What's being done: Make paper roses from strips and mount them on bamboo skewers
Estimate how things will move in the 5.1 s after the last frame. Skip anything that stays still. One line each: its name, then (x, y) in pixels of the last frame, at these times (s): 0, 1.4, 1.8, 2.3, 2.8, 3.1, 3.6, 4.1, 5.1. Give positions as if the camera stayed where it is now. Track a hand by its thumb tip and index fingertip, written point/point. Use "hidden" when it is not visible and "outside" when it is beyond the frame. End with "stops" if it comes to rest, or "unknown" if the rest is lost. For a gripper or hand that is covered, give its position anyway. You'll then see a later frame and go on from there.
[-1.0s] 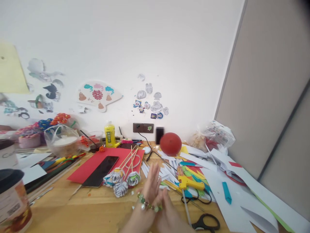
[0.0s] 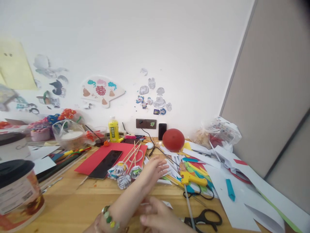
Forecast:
green bead bracelet: (110, 219) (139, 179) (135, 185) (137, 193) (138, 195) (138, 197) (138, 201) (138, 201) (134, 202)
left hand: (164, 160)/(161, 157) (171, 167)/(170, 175) (165, 160)/(165, 165) (160, 153)/(163, 153) (166, 166)/(169, 166) (163, 162)/(166, 163) (163, 161)/(165, 163) (164, 163)/(167, 167) (162, 161)/(165, 164)
right hand: (142, 221)/(138, 205) (165, 187)/(165, 194) (162, 195)/(162, 198) (159, 199)/(162, 195) (153, 196)/(154, 195) (149, 202)/(150, 201) (152, 214)/(146, 216) (146, 224)/(146, 216) (138, 217)/(147, 215)

